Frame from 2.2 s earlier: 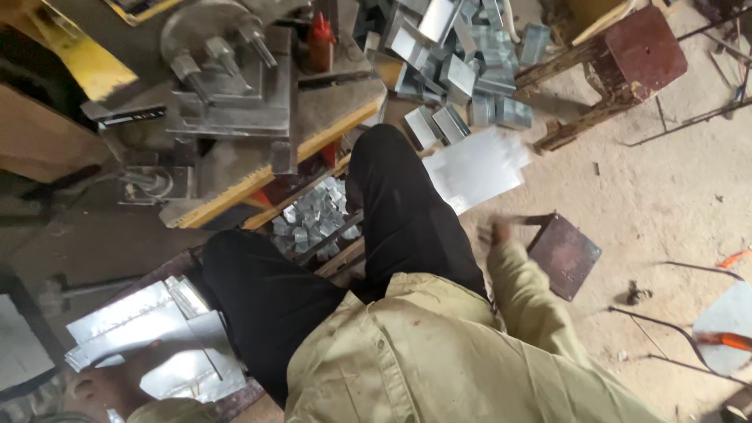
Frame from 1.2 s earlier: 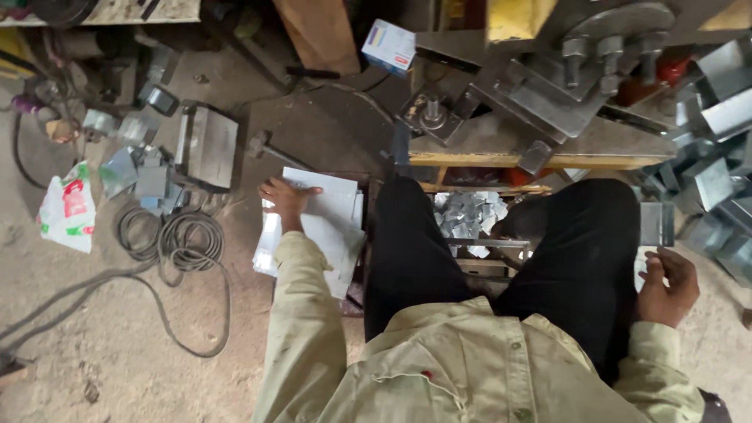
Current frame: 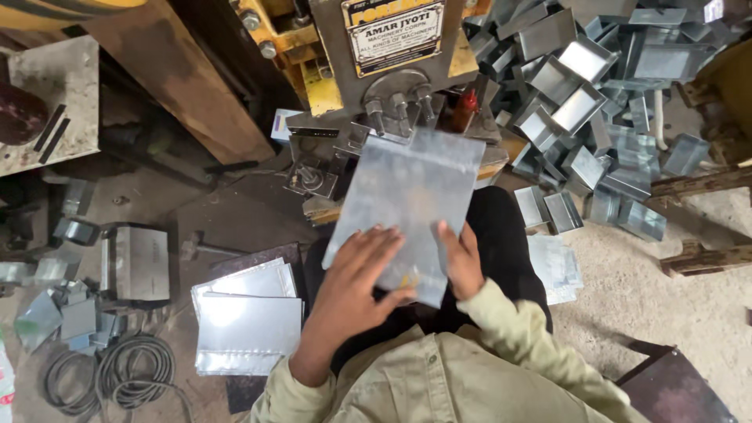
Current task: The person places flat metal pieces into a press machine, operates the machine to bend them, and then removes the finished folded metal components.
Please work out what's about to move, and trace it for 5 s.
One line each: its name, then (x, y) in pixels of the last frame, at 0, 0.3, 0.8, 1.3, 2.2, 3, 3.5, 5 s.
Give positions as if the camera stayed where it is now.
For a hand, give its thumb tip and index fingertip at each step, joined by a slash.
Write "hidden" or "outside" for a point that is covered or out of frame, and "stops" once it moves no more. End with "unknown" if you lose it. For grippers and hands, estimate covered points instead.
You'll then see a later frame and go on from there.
flat galvanized metal sheet: (405, 211) (406, 194) (402, 241) (398, 197) (422, 227) (408, 184) (406, 234) (627, 242)
left hand: (412, 289)/(399, 233) (399, 247)/(417, 215) (369, 294)/(369, 269) (384, 232)/(370, 212) (357, 329)/(401, 296) (383, 245)/(407, 220) (388, 293)/(380, 271) (260, 338)/(228, 379)
right hand: (443, 224)/(436, 216) (447, 197)/(439, 190) (432, 256)/(427, 242) (438, 197)/(431, 186) (452, 256)/(452, 241) (464, 190)/(435, 183) (435, 263)/(441, 236) (699, 269)/(700, 252)

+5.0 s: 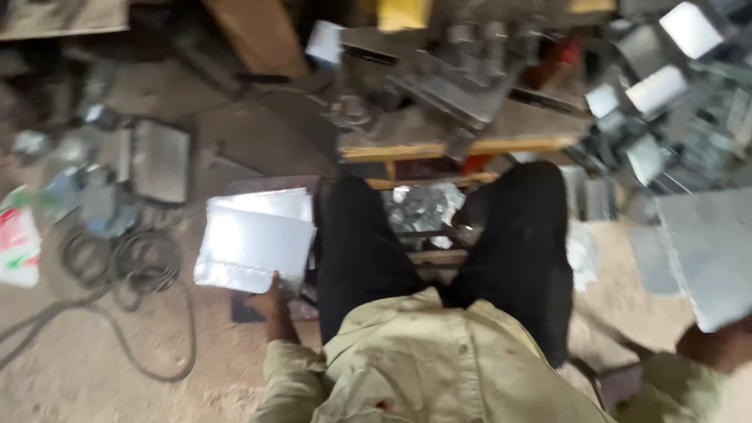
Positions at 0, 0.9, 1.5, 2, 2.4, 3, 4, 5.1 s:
flat galvanized metal sheet: (703, 253) (585, 264) stops
flat galvanized metal sheet: (253, 250) (216, 234) (477, 207) (479, 160) (467, 170) (445, 182) (466, 216) (449, 207)
left hand: (275, 258)/(239, 288) (210, 264)/(190, 267) (401, 192)/(399, 172) (432, 221)/(464, 188) (430, 209)/(455, 191) (434, 232)/(424, 205) (425, 349)/(479, 315) (406, 253)/(400, 225)
right hand: outside (679, 301)/(680, 295) (475, 250)/(483, 226) (500, 182)/(497, 168) (532, 189)/(489, 172) (496, 195)/(489, 181) (483, 250)/(499, 227) (485, 223)/(476, 202)

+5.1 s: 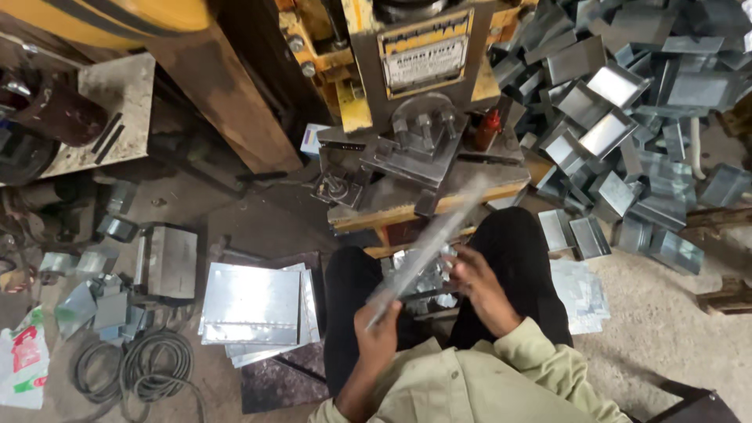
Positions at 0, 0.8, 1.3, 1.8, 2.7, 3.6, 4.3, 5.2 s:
flat galvanized metal sheet: (425, 253) (436, 205) (511, 227) (688, 283) (562, 288) stops
flat galvanized metal sheet: (250, 303) (250, 303) (241, 309) (237, 309) (255, 310) (433, 244) (424, 205) (419, 251)
left hand: (397, 299)/(389, 276) (416, 227)/(413, 223) (317, 268)/(274, 256) (275, 310)/(255, 313) (258, 328)/(248, 334) (385, 222)/(376, 201) (405, 256)/(424, 221) (411, 297)/(403, 276)
right hand: (463, 264)/(455, 249) (474, 200)/(476, 188) (572, 237)/(573, 210) outside (599, 316)/(591, 312) (443, 286)/(440, 273) (458, 223)/(448, 219) (456, 272)/(452, 256)

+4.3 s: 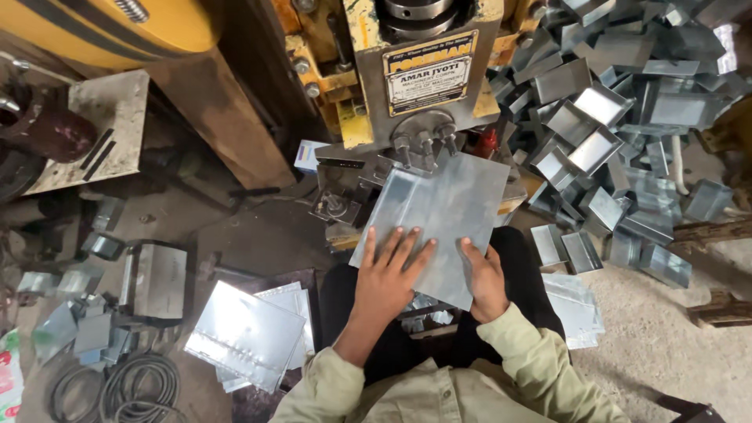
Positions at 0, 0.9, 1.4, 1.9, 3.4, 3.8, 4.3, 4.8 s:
flat galvanized metal sheet: (432, 223) (425, 273) (425, 228) (445, 271) (426, 239) (431, 221) (509, 240) (697, 291)
flat galvanized metal sheet: (246, 335) (246, 335) (246, 335) (246, 335) (246, 335) (246, 335) (227, 340) (222, 335)
left hand: (412, 277)/(433, 240) (417, 320)/(407, 297) (422, 260)/(406, 243) (406, 382)/(434, 331) (411, 288)/(406, 270) (404, 252)/(395, 236) (297, 297)/(276, 298) (252, 355)/(233, 374)
right hand: (466, 242)/(455, 238) (465, 294)/(459, 276) (500, 222)/(491, 207) (474, 288)/(488, 266) (467, 259)/(464, 242) (466, 224)/(461, 215) (541, 274)/(548, 248) outside

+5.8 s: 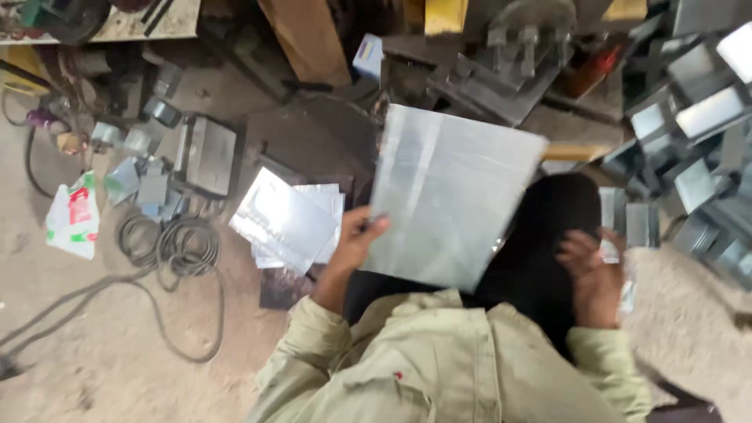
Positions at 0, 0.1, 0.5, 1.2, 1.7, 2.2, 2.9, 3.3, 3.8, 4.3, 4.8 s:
flat galvanized metal sheet: (452, 197) (482, 198) (492, 180) (489, 160) (470, 193) (483, 154) (501, 196) (502, 146) (494, 203) (489, 156) (502, 150)
left hand: (384, 223)/(388, 217) (419, 206)/(422, 203) (421, 184)/(415, 166) (460, 208)/(485, 192) (440, 238)/(434, 214) (460, 183)/(442, 161) (434, 286)/(468, 252) (453, 209)/(488, 179) (434, 239)/(450, 221) (458, 206)/(454, 189) (457, 179)/(449, 160)
right hand: (601, 256)/(599, 234) (546, 255)/(546, 227) (505, 224)/(502, 205) (546, 198)/(507, 182) (509, 226)/(519, 202) (563, 175)/(573, 159) (516, 230)/(527, 212) (533, 164)/(532, 150) (536, 209)/(520, 190) (532, 179)/(531, 162) (534, 178)/(543, 158)

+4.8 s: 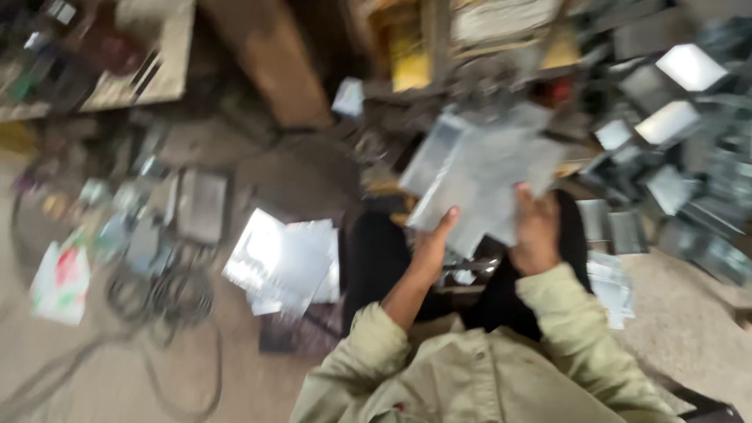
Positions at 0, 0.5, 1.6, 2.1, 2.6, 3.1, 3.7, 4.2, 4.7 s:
flat galvanized metal sheet: (484, 179) (688, 254) hidden (617, 290) stops
flat galvanized metal sheet: (276, 261) (265, 262) (429, 228) (478, 230) (482, 172) (449, 216) (468, 179) (456, 204) (491, 208)
left hand: (446, 209)/(435, 191) (284, 287)/(263, 294) (365, 250)/(363, 239) (402, 217)/(393, 192) (469, 254)/(483, 214) (418, 267)/(423, 253) (452, 209)/(435, 193) (435, 239)/(424, 214) (430, 310)/(463, 257)
right hand: (517, 201)/(523, 182) outside (601, 256)/(592, 241) (492, 255)/(497, 230) (511, 189)/(512, 170) (481, 259)/(479, 237) (529, 191)/(514, 178) (516, 206)/(512, 183) (515, 237)/(524, 217)

